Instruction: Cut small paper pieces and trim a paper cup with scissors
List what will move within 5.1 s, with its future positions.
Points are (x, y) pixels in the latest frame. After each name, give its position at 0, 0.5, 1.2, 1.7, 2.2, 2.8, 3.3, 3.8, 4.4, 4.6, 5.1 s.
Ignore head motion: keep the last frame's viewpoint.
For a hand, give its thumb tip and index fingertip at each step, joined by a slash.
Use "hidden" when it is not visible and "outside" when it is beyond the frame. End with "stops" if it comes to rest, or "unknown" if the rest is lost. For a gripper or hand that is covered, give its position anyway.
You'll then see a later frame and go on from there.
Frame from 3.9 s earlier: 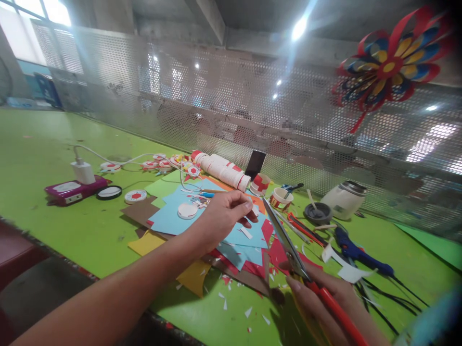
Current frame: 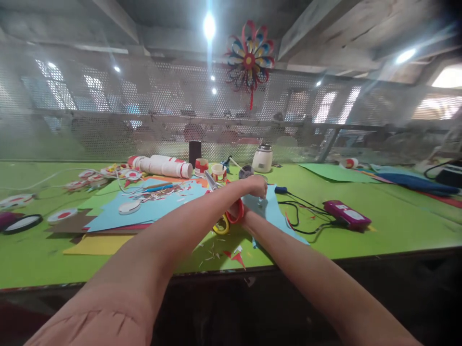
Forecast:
large scissors with red and yellow handles: hidden hidden (189, 222) (184, 208) (189, 198) (194, 205) (216, 180) (214, 184) (216, 186) (216, 187) (213, 184)
light blue paper sheet with cutouts: (273, 217) (277, 204) (109, 326) (132, 286) (155, 237) (163, 239) stops
stack of colored paper sheets: (144, 207) (144, 207) (144, 207) (137, 203) (140, 196) (140, 211) (148, 202) stops
left hand: (270, 196)/(268, 194) (271, 178)/(269, 179) (83, 266)/(78, 270) (99, 251)/(98, 255) (124, 224)/(124, 224) (53, 228)/(56, 231) (197, 182)/(196, 184) (210, 192)/(208, 201) (211, 195)/(208, 203) (210, 197)/(208, 204) (207, 198)/(210, 200)

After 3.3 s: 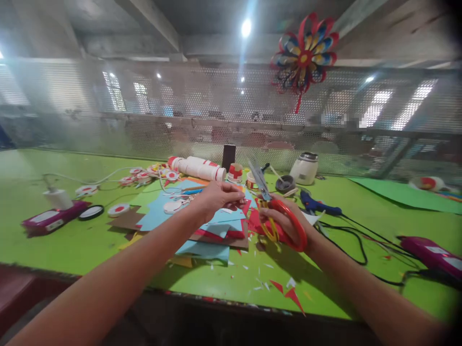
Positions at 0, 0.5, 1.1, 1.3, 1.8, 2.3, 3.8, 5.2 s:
small red and white paper piece: hidden (255, 216) (258, 219) (256, 222) (257, 217) (253, 223) (264, 222) (261, 217)
left hand: (246, 196)/(245, 198) (261, 209)/(256, 219) (262, 213)/(257, 222) (261, 216)/(257, 222) (257, 216)/(259, 218) (258, 219)/(256, 221) (215, 193)/(215, 193) (216, 204)/(217, 208)
right hand: (259, 207)/(259, 209) (258, 221)/(255, 208) (260, 221)/(257, 206) (259, 221)/(255, 207) (256, 218)/(255, 219) (254, 221)/(257, 225) (262, 214)/(261, 214) (260, 215)/(259, 217)

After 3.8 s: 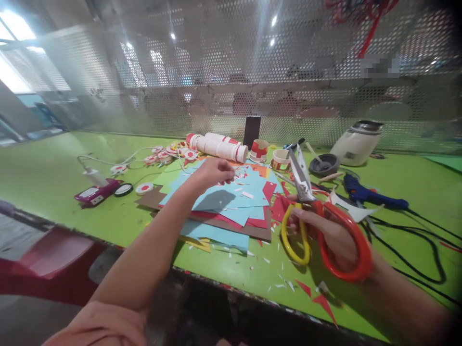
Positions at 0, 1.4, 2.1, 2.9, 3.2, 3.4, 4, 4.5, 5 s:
large scissors with red and yellow handles: (305, 191) (302, 194) (328, 184) (309, 196) (315, 192) (316, 195) (329, 188) (325, 192) (300, 200)
small red and white paper piece: (293, 218) (289, 211) (296, 200) (286, 214) (284, 212) (284, 209) (286, 201) (289, 207) (282, 227)
left hand: (233, 177)/(234, 177) (235, 188)/(236, 192) (269, 200)/(271, 201) (287, 216)/(287, 220) (284, 219)/(289, 215) (285, 203)/(281, 222) (285, 199)/(282, 212) (287, 204)/(285, 216) (288, 231)/(283, 235)
right hand: (292, 208)/(290, 207) (289, 210)/(287, 210) (301, 206)/(301, 185) (290, 217)/(290, 196) (294, 212)/(293, 194) (293, 213)/(294, 194) (305, 205)/(304, 192) (300, 211)/(300, 192) (291, 225)/(283, 206)

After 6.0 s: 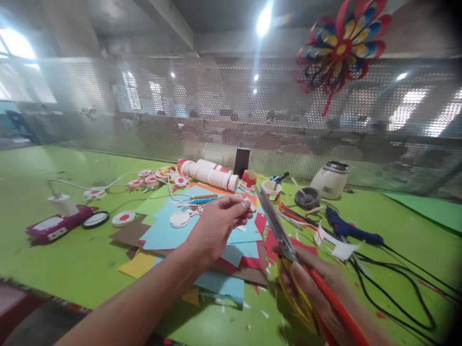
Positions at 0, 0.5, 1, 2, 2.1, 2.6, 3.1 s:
large scissors with red and yellow handles: (287, 250) (285, 258) stops
right hand: (287, 262)/(278, 262) (285, 279)/(271, 253) (288, 280)/(268, 252) unknown

